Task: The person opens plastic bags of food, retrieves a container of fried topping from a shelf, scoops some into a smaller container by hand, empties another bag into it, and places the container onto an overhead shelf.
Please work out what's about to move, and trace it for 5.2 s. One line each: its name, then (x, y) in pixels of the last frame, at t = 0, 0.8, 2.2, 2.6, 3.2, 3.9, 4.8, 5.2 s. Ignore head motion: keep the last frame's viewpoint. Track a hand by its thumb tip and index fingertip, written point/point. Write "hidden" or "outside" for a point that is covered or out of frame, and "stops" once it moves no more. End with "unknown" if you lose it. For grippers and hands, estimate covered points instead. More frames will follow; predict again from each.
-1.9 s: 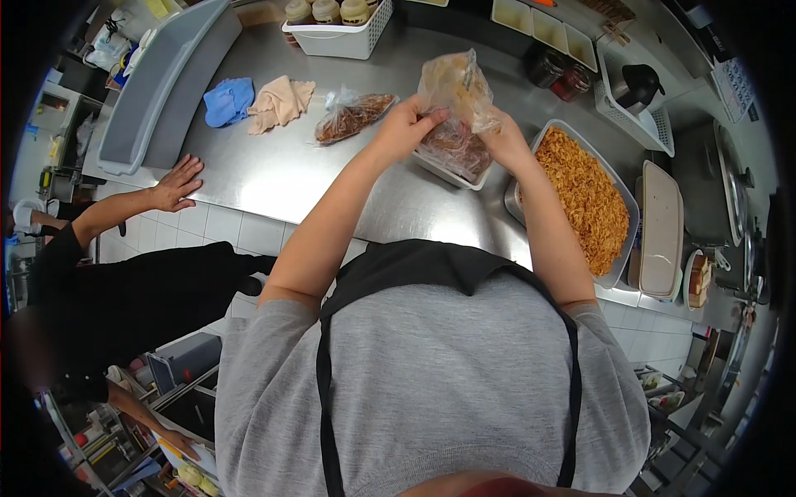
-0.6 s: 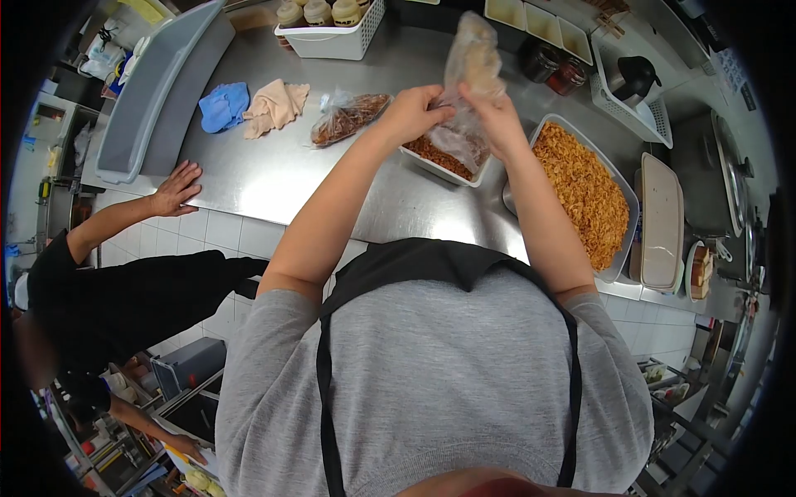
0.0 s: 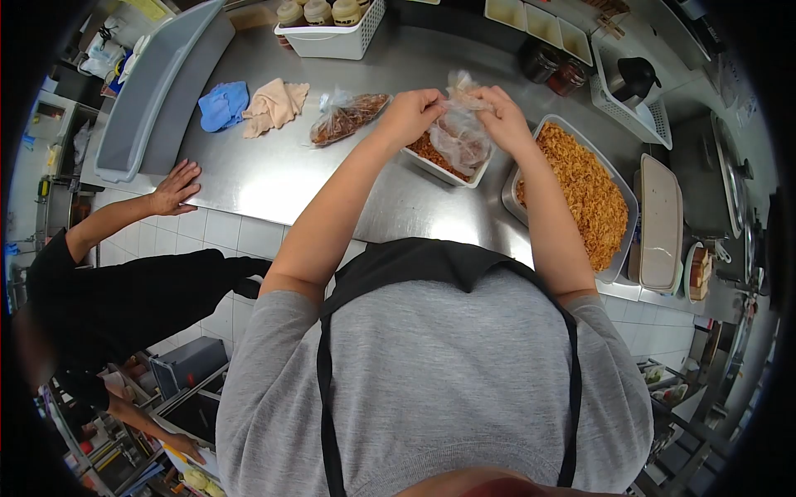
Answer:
stained clear plastic bag: (460, 127) (468, 129) (461, 121) (462, 118) (461, 119) (455, 116) (460, 111) (471, 108)
right hand: (474, 106)/(475, 89) (487, 125)/(487, 104) (471, 135)/(477, 112) (472, 123)/(470, 105) (463, 127)/(471, 109) (464, 130)/(464, 110) (467, 126)/(469, 105) (477, 116)/(475, 113)

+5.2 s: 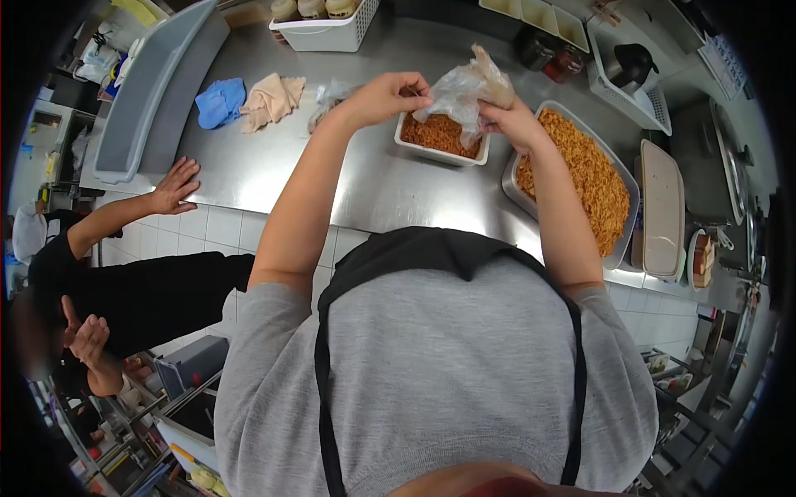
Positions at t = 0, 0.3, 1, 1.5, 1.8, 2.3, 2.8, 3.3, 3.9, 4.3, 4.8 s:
stained clear plastic bag: (468, 94) (474, 87) (477, 82) (476, 87) (478, 85) (479, 82) (472, 80) (489, 61) (529, 40) (539, 45) (525, 42)
left hand: (430, 102)/(427, 97) (433, 94)/(426, 90) (435, 99)/(438, 86) (436, 113)/(444, 98) (432, 110)/(448, 94) (427, 101)/(443, 90) (436, 90)/(437, 87) (377, 59)/(376, 54) (434, 152)/(416, 81) (436, 145)/(417, 73) (420, 146)/(386, 77)
right hand: (474, 102)/(472, 100) (472, 109)/(470, 98) (472, 106)/(470, 94) (467, 110)/(464, 95) (470, 107)/(468, 91) (472, 106)/(471, 89) (482, 89)/(482, 81) (502, 63)/(504, 61) (511, 75)/(526, 52) (515, 81)/(522, 64) (486, 79)/(488, 70)

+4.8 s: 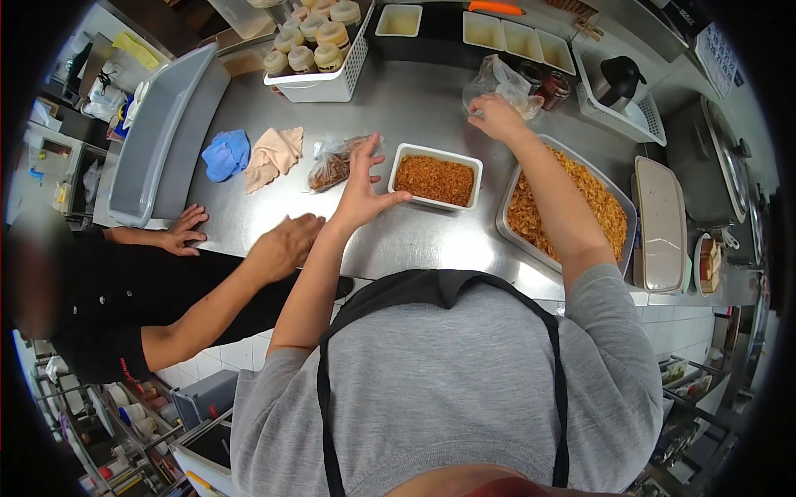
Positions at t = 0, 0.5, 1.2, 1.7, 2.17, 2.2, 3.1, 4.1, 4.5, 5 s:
stained clear plastic bag: (501, 87) (472, 93) stops
small white container of reddish-brown topping: (435, 178) (435, 178) (451, 125) (454, 17) (493, 22) (493, 22) (493, 23) (488, 26) (483, 29) (481, 31)
left hand: (411, 199)/(375, 133) (406, 204)/(367, 141) (368, 234)/(338, 208) (367, 234)/(342, 211) stops
right hand: (474, 120)/(476, 110) (474, 129)/(476, 123) (473, 109)/(473, 107) (464, 17)/(472, 22) (504, 16)/(511, 24) (504, 15)/(511, 24) (505, 17)/(516, 25) (497, 20)/(501, 25) (497, 31)/(506, 37) (471, 45)/(476, 41)

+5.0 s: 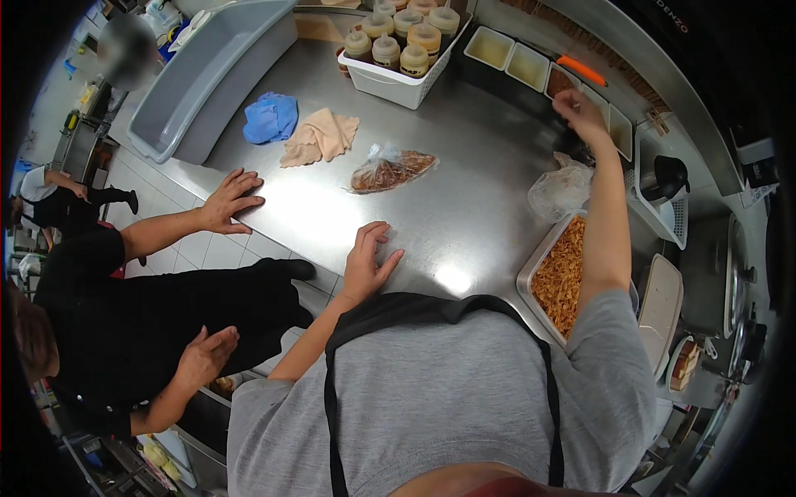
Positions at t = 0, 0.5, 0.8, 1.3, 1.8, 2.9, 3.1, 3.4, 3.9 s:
clear plastic bag of brown fried food: (391, 170) (391, 170) (391, 170) (391, 170) (391, 170) (449, 241) (462, 246) (465, 217) (476, 267)
peach cloth: (320, 137) (320, 137) (330, 139) (439, 268) (500, 225) (553, 259) stops
left hand: (401, 253)/(388, 227) (342, 161)/(328, 142) (324, 160)/(320, 150) (447, 300)/(448, 281) (505, 237)/(510, 211) (476, 229)/(475, 213) (465, 201)/(467, 182) (474, 209)/(479, 190) (482, 219)/(473, 215)
right hand: (557, 106)/(561, 103) (563, 270)/(565, 250) (582, 300)/(585, 282) (585, 309)/(589, 292) (577, 310)/(581, 293) (469, 256)/(479, 225) (461, 252)/(483, 202) (471, 255)/(490, 222) (497, 239)/(503, 230)

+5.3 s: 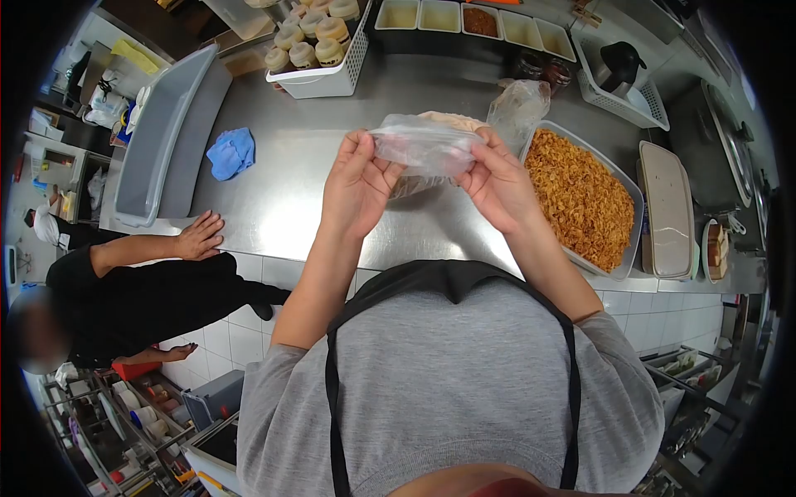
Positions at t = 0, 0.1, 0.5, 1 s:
clear plastic bag of brown fried food: (422, 159) (419, 165) (419, 200) (415, 207)
left hand: (365, 129)/(369, 131) (355, 134)/(362, 135) (388, 205)/(380, 190) (378, 201)/(380, 196)
right hand: (470, 142)/(474, 142) (461, 145)/(459, 141) (454, 177)/(445, 176) (448, 196)/(442, 191)

